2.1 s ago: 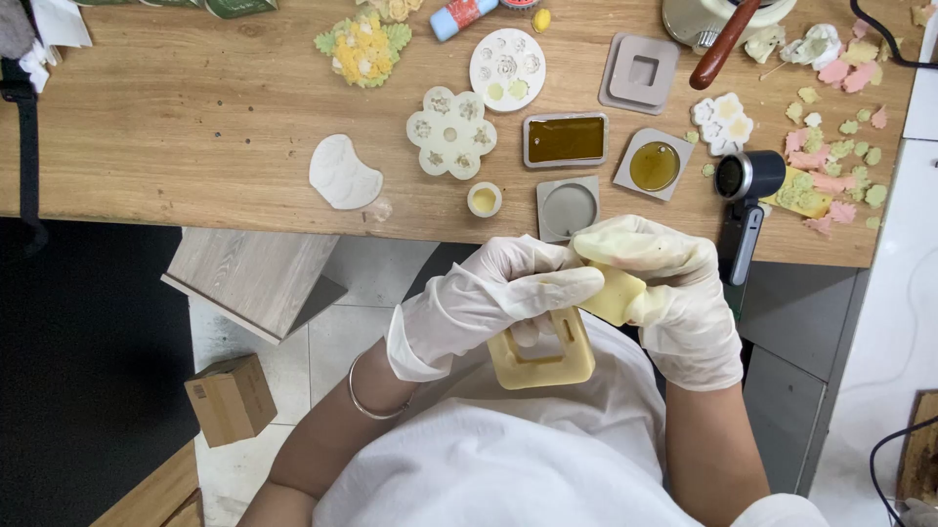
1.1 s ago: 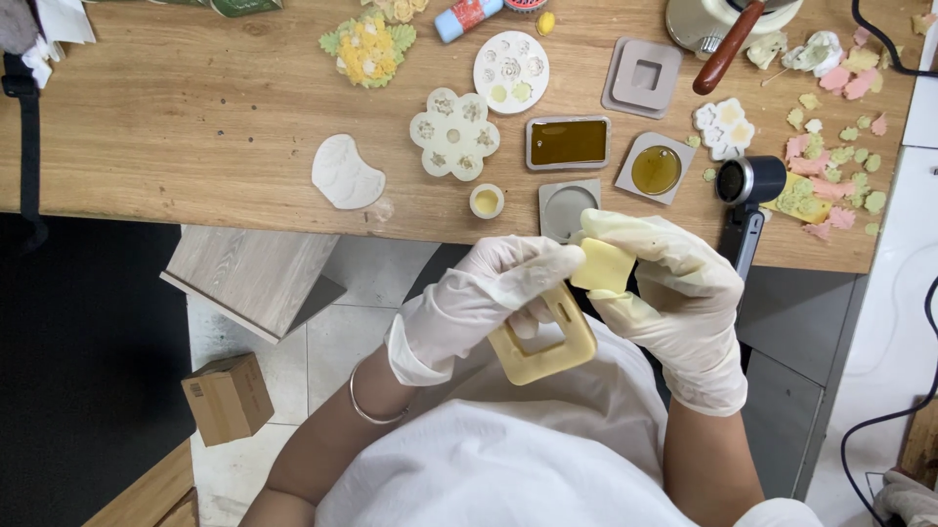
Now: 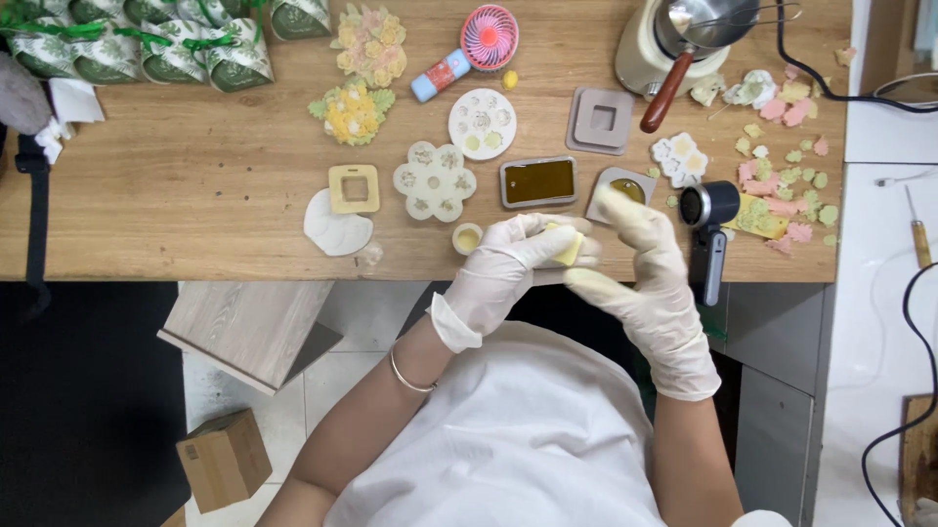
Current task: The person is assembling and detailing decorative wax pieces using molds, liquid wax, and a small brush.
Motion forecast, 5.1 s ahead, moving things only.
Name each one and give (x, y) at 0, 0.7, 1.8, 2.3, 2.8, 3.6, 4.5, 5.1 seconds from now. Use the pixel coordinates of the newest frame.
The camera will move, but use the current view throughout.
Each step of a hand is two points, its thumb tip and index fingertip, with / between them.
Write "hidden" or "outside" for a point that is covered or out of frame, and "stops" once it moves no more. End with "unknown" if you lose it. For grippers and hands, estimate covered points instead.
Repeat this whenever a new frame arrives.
small yellow wax square: (564, 244) (556, 235) (541, 215) (543, 214) (545, 211) (559, 207) (551, 218) (551, 222)
dark blue handheld heat gun: (709, 230) (723, 212) (639, 224) (637, 226) (639, 226) (631, 226) (626, 233) (616, 237)
left hand: (564, 235)/(584, 229) (527, 203)/(577, 213) (514, 188)/(568, 179) (513, 187)/(570, 177) (513, 185)/(572, 183) (537, 201)/(569, 181) (568, 236)/(572, 187) (567, 237)/(570, 187)
right hand: (570, 279)/(603, 200) (688, 240)/(715, 237) (599, 244)/(615, 216) (599, 245)/(617, 217) (598, 244)/(619, 215) (604, 246)/(628, 218) (607, 250)/(629, 221) (606, 257)/(622, 225)

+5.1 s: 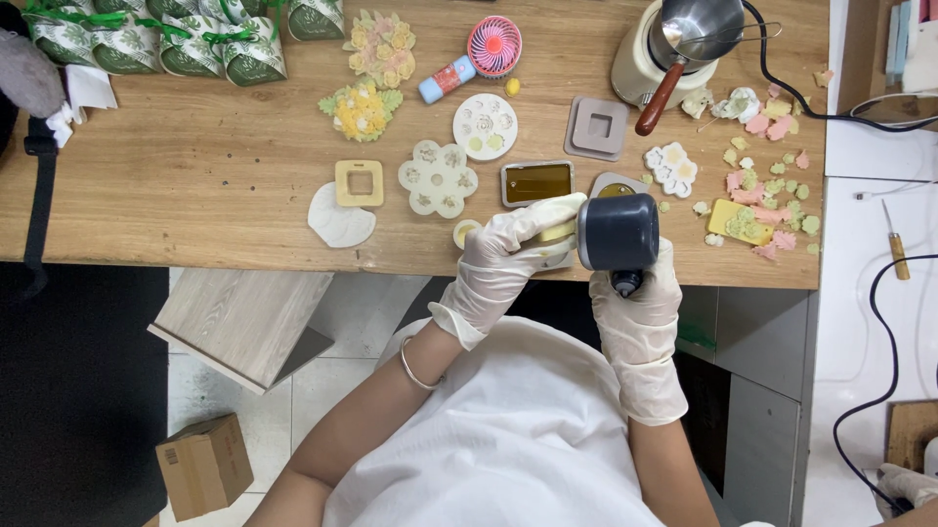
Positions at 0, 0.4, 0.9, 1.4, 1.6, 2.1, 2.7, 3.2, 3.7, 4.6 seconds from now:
dark blue handheld heat gun: (620, 244) (619, 244) (598, 246) (624, 239) (599, 248) (612, 240) (586, 247) (620, 239) (629, 239) (602, 240)
left hand: (571, 246)/(576, 199) (566, 253)/(574, 212) (547, 250)/(563, 200) (558, 239)/(562, 213) (555, 249)/(556, 223) (546, 241)/(555, 215) (544, 237)/(552, 212) (553, 238)/(555, 216) (557, 241)/(557, 216) (538, 226)/(552, 208)

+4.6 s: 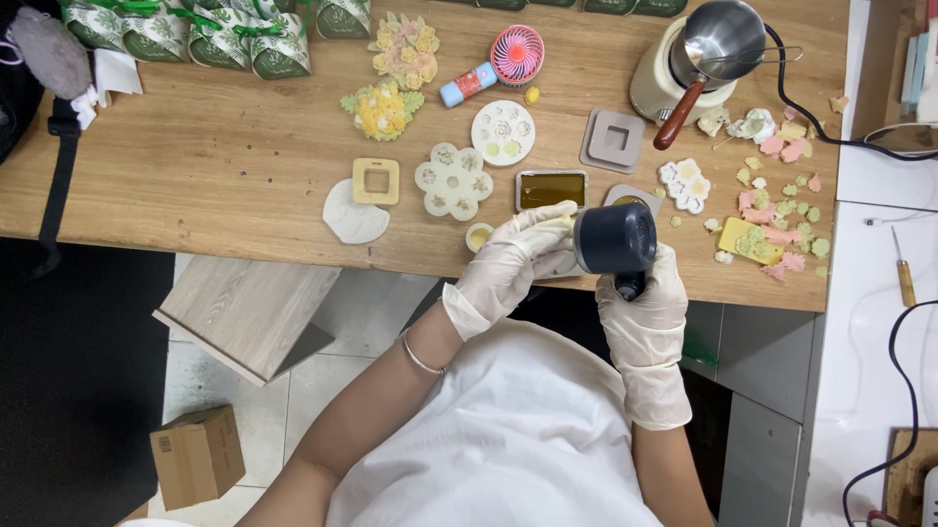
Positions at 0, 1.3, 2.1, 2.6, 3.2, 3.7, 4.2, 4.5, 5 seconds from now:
small yellow wax square: (564, 224) (580, 235) (557, 235) (558, 234) (558, 228) (562, 229) (564, 233) (555, 239) (563, 242)
dark blue handheld heat gun: (617, 249) (644, 243) (635, 245) (630, 247) (620, 248) (616, 247) (620, 247) (607, 251) (622, 253)
left hand: (555, 231)/(569, 215) (552, 216)/(586, 213) (555, 214)/(558, 211) (554, 216)/(565, 212) (569, 234)/(569, 204) (539, 209)/(554, 210) (573, 239)/(580, 217) (580, 264)/(572, 219) (586, 265)/(577, 218)
right hand: (610, 273)/(631, 244) (630, 265)/(655, 246) (619, 267)/(643, 245) (617, 271)/(643, 245) (612, 272)/(639, 246) (606, 272)/(635, 245) (609, 273)/(638, 245) (602, 276)/(630, 246) (618, 279)/(647, 251)

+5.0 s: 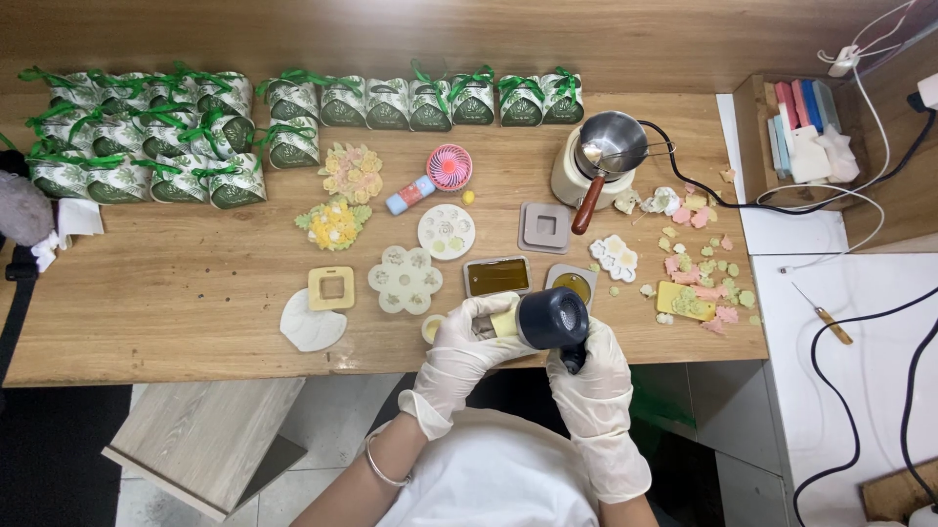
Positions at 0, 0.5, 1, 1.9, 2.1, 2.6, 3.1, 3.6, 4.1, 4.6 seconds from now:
dark blue handheld heat gun: (555, 325) (536, 333) (538, 335) (544, 337) (544, 336) (546, 332) (537, 328) (561, 313) (538, 323) (558, 315)
left hand: (527, 341)/(512, 301) (522, 343)/(507, 305) (488, 321)/(497, 317) (503, 333)/(511, 321) (500, 331)/(511, 321) (493, 310)/(516, 311) (490, 313)/(505, 305) (513, 327)/(514, 310) (508, 320)/(507, 299) (513, 325)/(510, 304)
right hand: (558, 349)/(575, 320) (542, 356)/(555, 326) (545, 359)/(560, 327) (549, 360)/(565, 330) (548, 359)/(563, 328) (549, 353)/(566, 323) (541, 347)/(561, 317) (554, 334)/(576, 311) (540, 339)/(560, 314) (551, 334)/(573, 314)

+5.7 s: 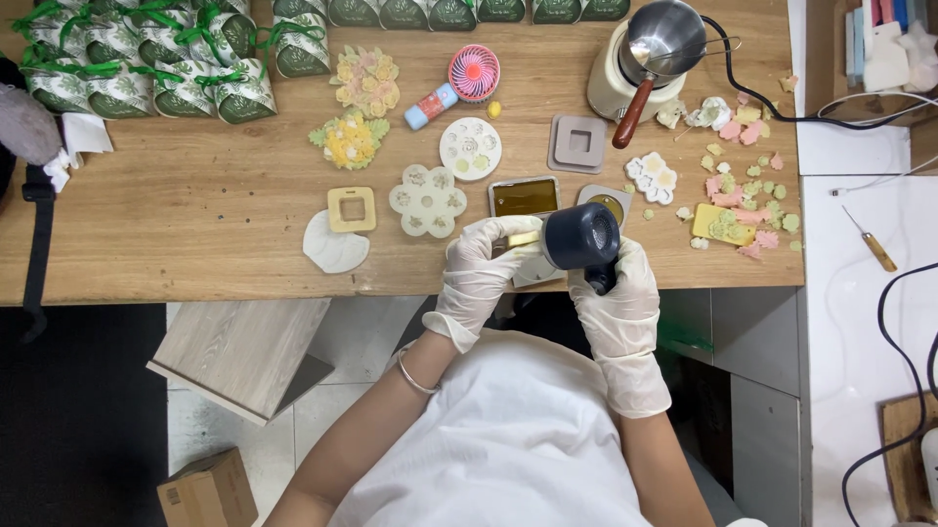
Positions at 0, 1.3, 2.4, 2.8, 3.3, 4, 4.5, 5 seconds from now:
small yellow wax square: (523, 239) (522, 243) (527, 246) (528, 242) (521, 251) (523, 269) (613, 253) (523, 265)
dark blue handheld heat gun: (583, 246) (577, 247) (581, 248) (581, 248) (572, 251) (617, 241) (658, 239) (675, 240)
left hand: (536, 248)/(534, 225) (537, 241)/(539, 227) (504, 223)/(526, 226) (509, 232)/(529, 224) (510, 234)/(528, 229) (523, 249)/(527, 246) (617, 238)/(624, 234) (521, 247)/(533, 250)
right hand: (573, 266)/(602, 241) (570, 267)/(597, 239) (572, 269)/(597, 243) (573, 270)/(599, 245) (567, 272)/(590, 246) (608, 268)/(624, 250) (645, 261)/(656, 248) (657, 257)/(676, 251)

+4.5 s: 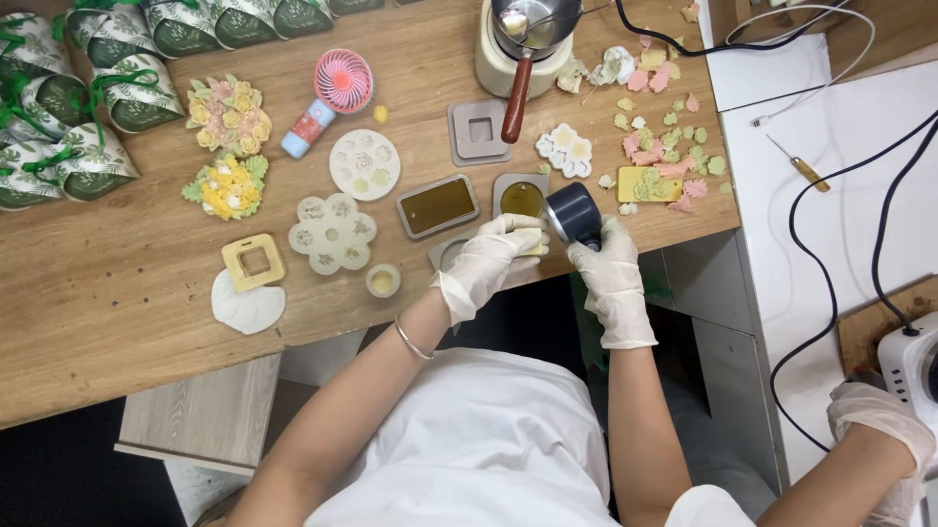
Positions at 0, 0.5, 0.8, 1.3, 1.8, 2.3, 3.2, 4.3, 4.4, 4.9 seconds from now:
small yellow wax square: (533, 247) (446, 280) (421, 291) (382, 284) (340, 277) (295, 269) (520, 30) outside outside outside
dark blue handheld heat gun: (576, 222) (599, 211) (601, 207) (599, 225) stops
long-handled metal spoon: (561, 16) (561, 16) (561, 16) (561, 16) (550, 28) (562, 14) outside outside outside (552, 49)
left hand: (533, 233)/(541, 225) (439, 263)/(453, 261) (412, 267)/(435, 270) (220, 260)/(210, 274) (257, 267)/(246, 277) (289, 277)/(276, 256) (513, 40)/(512, 22) (526, 10)/outside (526, 12)/outside (492, 14)/outside
right hand: (569, 245)/(578, 229) (586, 231)/(605, 219) (586, 221)/(610, 215) (592, 97)/(625, 74) outside outside outside outside outside (592, 27)/(611, 8)

